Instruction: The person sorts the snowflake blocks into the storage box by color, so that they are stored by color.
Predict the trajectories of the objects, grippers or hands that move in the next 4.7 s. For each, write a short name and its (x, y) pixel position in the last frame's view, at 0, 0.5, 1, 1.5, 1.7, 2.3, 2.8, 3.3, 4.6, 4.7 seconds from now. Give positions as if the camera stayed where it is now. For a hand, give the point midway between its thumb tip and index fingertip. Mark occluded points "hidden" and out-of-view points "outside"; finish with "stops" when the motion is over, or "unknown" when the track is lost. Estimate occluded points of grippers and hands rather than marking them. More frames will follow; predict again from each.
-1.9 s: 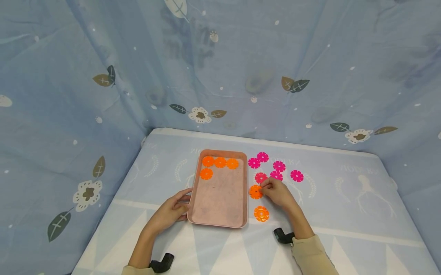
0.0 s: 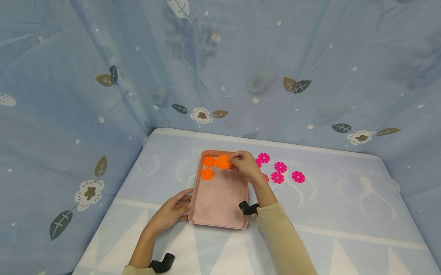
orange snowflake block: (224, 162) (220, 170) (221, 175) stops
right hand: (226, 159) (223, 167) (222, 171) (228, 164) (234, 164) (252, 172) (264, 187) (265, 203) (265, 209) (266, 208)

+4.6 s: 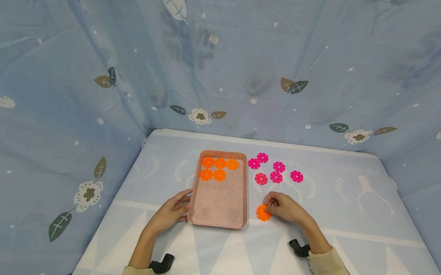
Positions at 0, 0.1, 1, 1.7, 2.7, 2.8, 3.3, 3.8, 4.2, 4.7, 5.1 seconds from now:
orange snowflake block: (263, 212) (264, 212) (264, 203) (251, 174) (231, 174) (233, 175) stops
right hand: (264, 209) (264, 208) (266, 199) (253, 170) (233, 169) (234, 171) (236, 166) (242, 159) (249, 163) (261, 167) (273, 169)

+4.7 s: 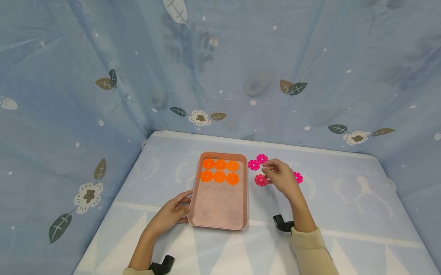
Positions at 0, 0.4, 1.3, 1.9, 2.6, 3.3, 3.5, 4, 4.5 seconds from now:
magenta snowflake block: (298, 177) (298, 177) (298, 177) (296, 177) (297, 176) (296, 178) (293, 178) (275, 171) (252, 170)
right hand: (261, 168) (273, 170) (293, 171) (298, 176) (298, 178) (299, 176) (296, 174) (279, 169) (254, 166)

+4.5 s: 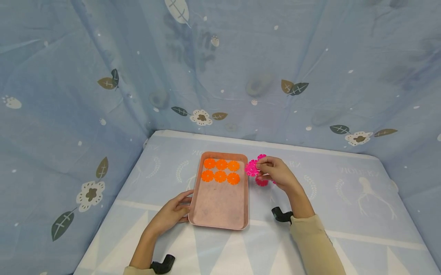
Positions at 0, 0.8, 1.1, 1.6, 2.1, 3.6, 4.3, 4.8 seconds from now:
magenta snowflake block: (253, 170) (215, 175) (207, 184) (206, 189) stops
right hand: (255, 166) (215, 171) (208, 179) (204, 185) (209, 181) (260, 172) (262, 180) (264, 180)

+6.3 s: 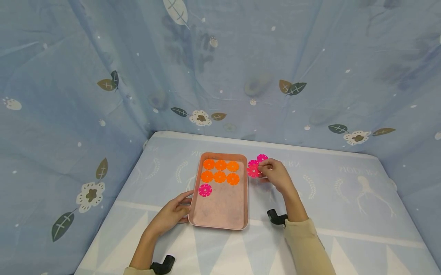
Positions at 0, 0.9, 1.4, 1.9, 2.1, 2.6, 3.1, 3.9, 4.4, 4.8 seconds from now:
coral pink snowflake block: (254, 171) (225, 170) (218, 182) (219, 190) stops
right hand: (257, 167) (226, 165) (218, 177) (219, 184) (219, 185) (225, 178) (240, 175) (265, 180) (276, 177) (279, 177)

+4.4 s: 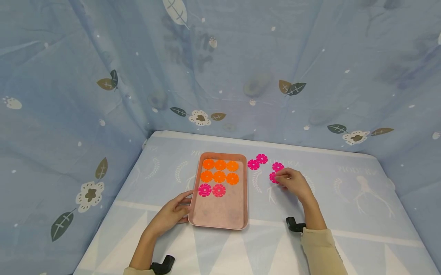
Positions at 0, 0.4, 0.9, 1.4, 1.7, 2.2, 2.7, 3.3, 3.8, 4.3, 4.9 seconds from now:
magenta snowflake block: (275, 178) (275, 178) (275, 177) (276, 178) (276, 178) (273, 177) (261, 173) (242, 168) (231, 177) (234, 191) (233, 192)
right hand: (275, 177) (278, 176) (277, 180) (281, 178) (281, 177) (277, 176) (265, 173) (246, 166) (231, 173) (231, 184) (237, 175)

